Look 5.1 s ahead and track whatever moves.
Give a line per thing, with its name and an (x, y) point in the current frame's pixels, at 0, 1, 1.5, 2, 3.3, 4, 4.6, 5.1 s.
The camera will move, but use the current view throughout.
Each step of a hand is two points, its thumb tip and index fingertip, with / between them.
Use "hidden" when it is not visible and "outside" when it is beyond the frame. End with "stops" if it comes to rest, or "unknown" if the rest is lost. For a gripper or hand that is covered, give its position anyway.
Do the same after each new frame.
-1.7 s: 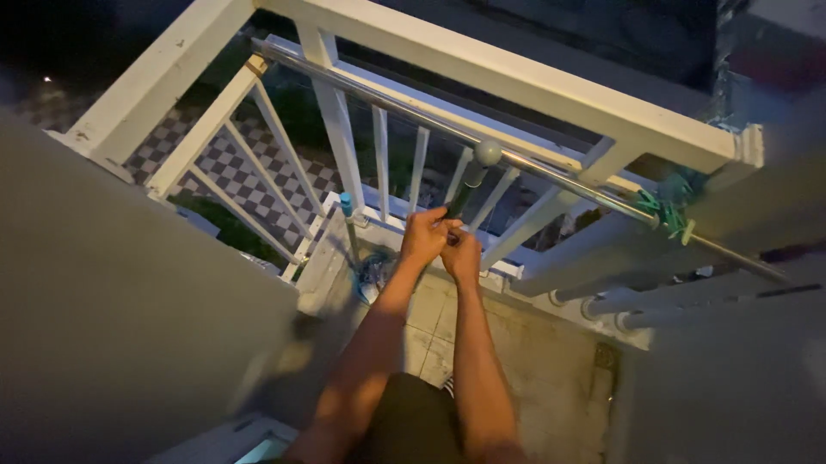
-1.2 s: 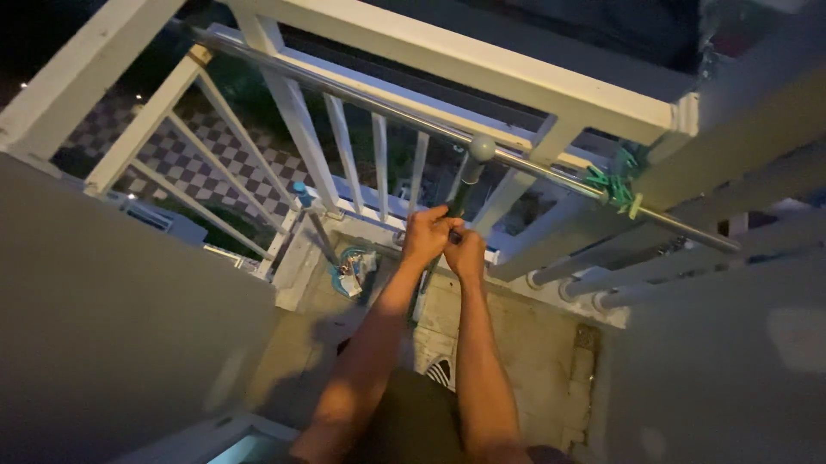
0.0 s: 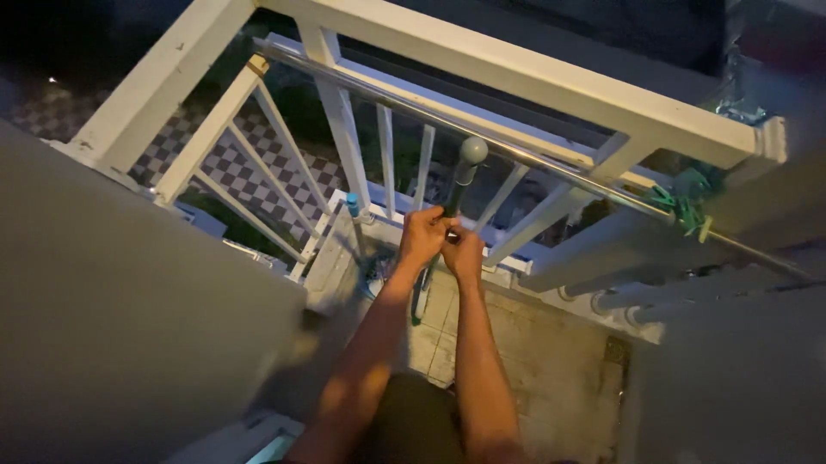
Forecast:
green long-handled broom: (452, 209) (513, 223) (522, 228) (478, 214) (522, 219) (528, 227) (458, 206) (455, 201)
left hand: (452, 219)/(445, 220) (513, 235)/(512, 229) (522, 241)/(526, 235) (478, 226)/(465, 231) (526, 232)/(525, 223) (529, 239)/(528, 233) (461, 217)/(455, 216) (453, 213)/(451, 206)
right hand: (441, 237)/(446, 228) (496, 250)/(500, 247) (509, 256)/(513, 248) (465, 243)/(469, 237) (507, 245)/(510, 239) (511, 253)/(517, 245) (446, 235)/(451, 227) (439, 228)/(441, 223)

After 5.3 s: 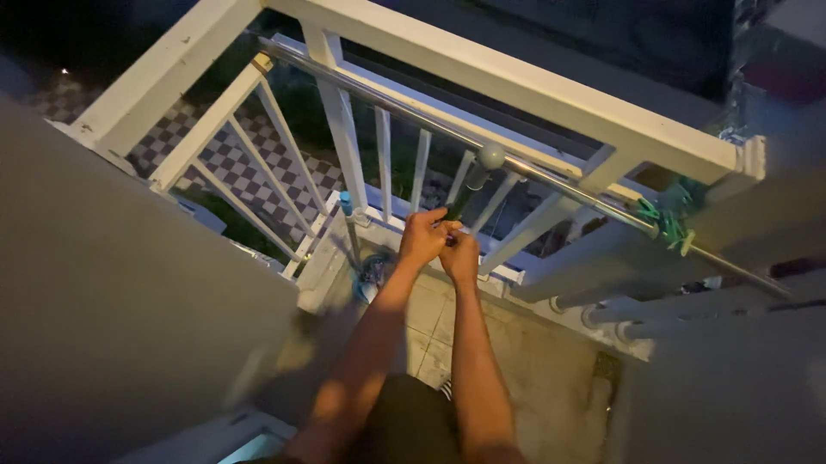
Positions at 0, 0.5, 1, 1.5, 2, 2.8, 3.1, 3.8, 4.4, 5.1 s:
green long-handled broom: (454, 213) (515, 238) (555, 253) (515, 240) (453, 219) (471, 224) (514, 237) (537, 252) (473, 234) (432, 214)
left hand: (455, 222)/(448, 216) (514, 248)/(502, 252) (557, 265)/(549, 262) (513, 251)/(507, 253) (453, 231)/(450, 227) (467, 233)/(464, 226) (517, 249)/(511, 245) (541, 264)/(541, 258) (472, 244)/(469, 243) (423, 223)/(422, 220)
right hand: (437, 236)/(442, 233) (498, 263)/(505, 254) (531, 278)/(538, 270) (497, 264)/(504, 259) (444, 246)/(446, 240) (454, 248)/(456, 240) (496, 262)/(501, 254) (518, 276)/(525, 269) (458, 259)/(465, 251) (415, 241)/(416, 230)

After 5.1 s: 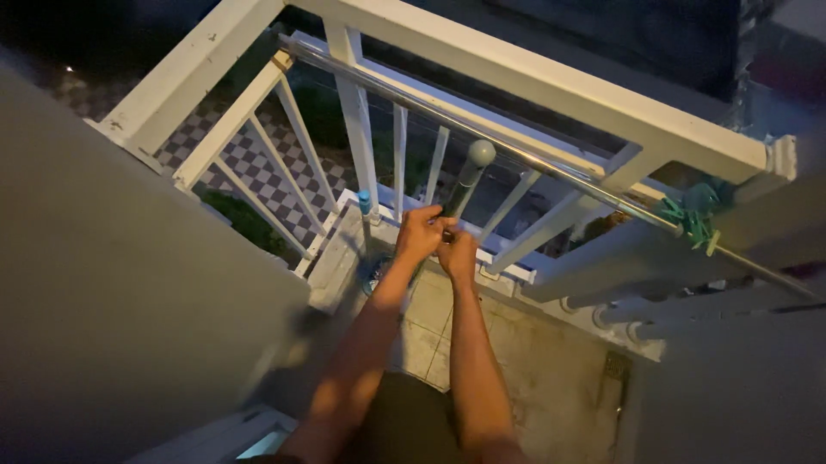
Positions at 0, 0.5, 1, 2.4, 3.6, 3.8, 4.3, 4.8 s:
green long-handled broom: (453, 210) (487, 222) (549, 251) (494, 224) (498, 223) (519, 231) (525, 237) (506, 226)
left hand: (445, 219)/(444, 216) (487, 232)/(485, 225) (551, 260)/(544, 257) (491, 233)/(483, 234) (497, 233)/(494, 225) (522, 242)/(519, 236) (530, 248)/(528, 241) (516, 237)/(510, 216)
right hand: (435, 238)/(436, 227) (469, 245)/(473, 240) (527, 271)/(533, 264) (474, 249)/(480, 242) (481, 247)/(484, 237) (500, 256)/(507, 256) (506, 261)/(515, 255) (483, 248)/(487, 245)

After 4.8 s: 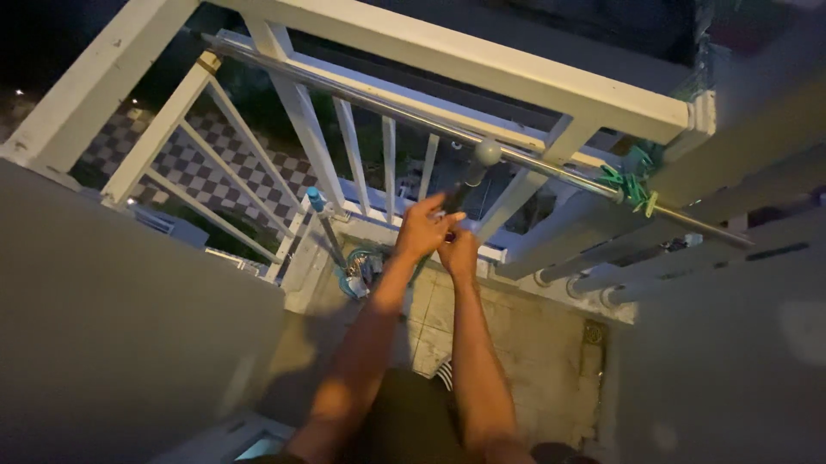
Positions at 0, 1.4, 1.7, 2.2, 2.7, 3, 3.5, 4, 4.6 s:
left hand: (461, 216)/(453, 195) (460, 208)/(452, 203) (463, 209)/(454, 200) (465, 212)/(457, 214) (451, 208)/(444, 201) (455, 209)/(448, 204) (463, 211)/(458, 208) (455, 209)/(448, 206) (458, 207)/(454, 199)

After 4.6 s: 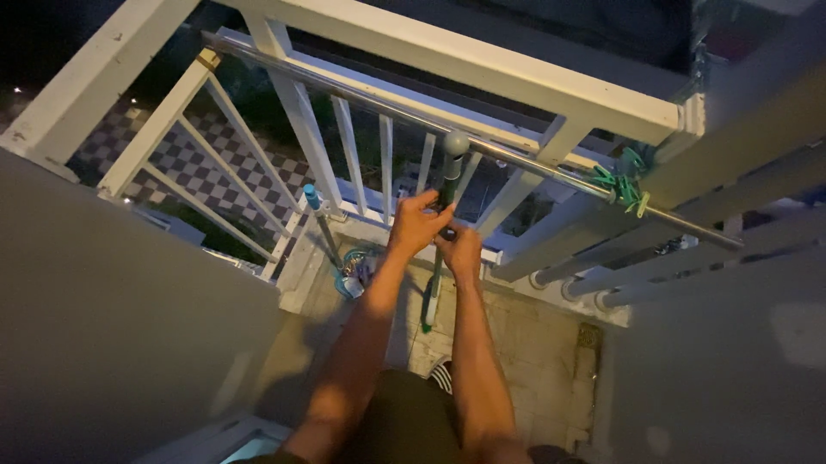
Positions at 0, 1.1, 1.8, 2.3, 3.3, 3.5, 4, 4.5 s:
green long-handled broom: (445, 204) (407, 190) (375, 198) (408, 219) (565, 308) (597, 331) (661, 386) (700, 426)
blue long-handled dustpan with litter: (354, 272) (354, 272) (354, 272) (351, 274) (441, 301) (462, 311) (501, 328) (525, 336)
left hand: (452, 206)/(448, 198) (411, 191)/(401, 189) (333, 185)/(306, 153) (351, 204)/(348, 194) (474, 250)/(475, 236) (505, 263)/(509, 248) (564, 292)/(567, 279) (617, 314)/(627, 300)
right hand: (435, 235)/(441, 224) (395, 220)/(405, 217) (364, 205)/(376, 196) (390, 226)/(398, 224) (544, 304)/(549, 303) (574, 324)/(572, 331) (642, 372)/(638, 381) (678, 408)/(673, 418)

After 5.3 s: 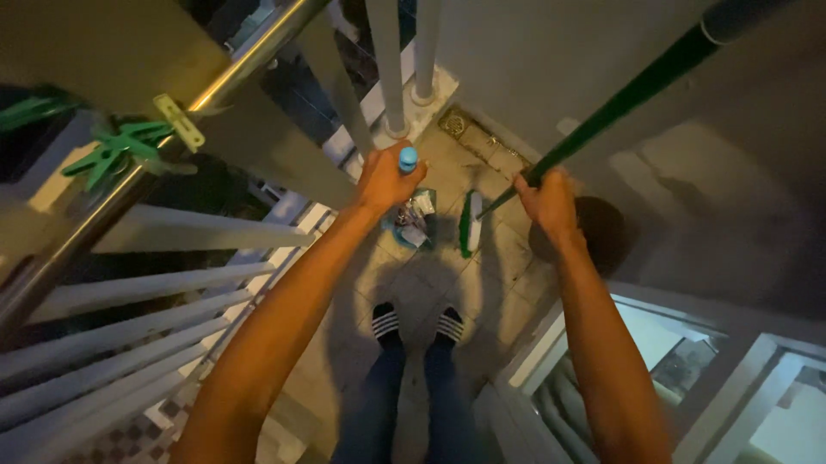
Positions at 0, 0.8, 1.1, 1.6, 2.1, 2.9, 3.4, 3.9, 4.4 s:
green long-handled broom: (546, 162) (549, 154) (523, 148) (519, 147) (505, 143) (508, 144) (514, 150) (526, 174) (549, 225)
blue long-handled dustpan with litter: (413, 219) (426, 202) (420, 204) (423, 204) (419, 206) (420, 202) (426, 203) (412, 213) (413, 234)
left hand: (424, 164)/(409, 165) (436, 142)/(428, 144) (435, 141)/(427, 145) (428, 138)/(418, 137) (426, 145)/(415, 149) (433, 138)/(425, 137) (432, 138)/(423, 138) (415, 146)/(411, 143) (429, 165)/(417, 171)
right hand: (516, 175)/(523, 176) (522, 169)/(528, 169) (501, 160)/(505, 163) (495, 161)/(500, 159) (482, 160)/(487, 162) (483, 161)/(488, 165) (486, 165)/(497, 162) (497, 186)/(503, 183) (519, 231)/(529, 225)

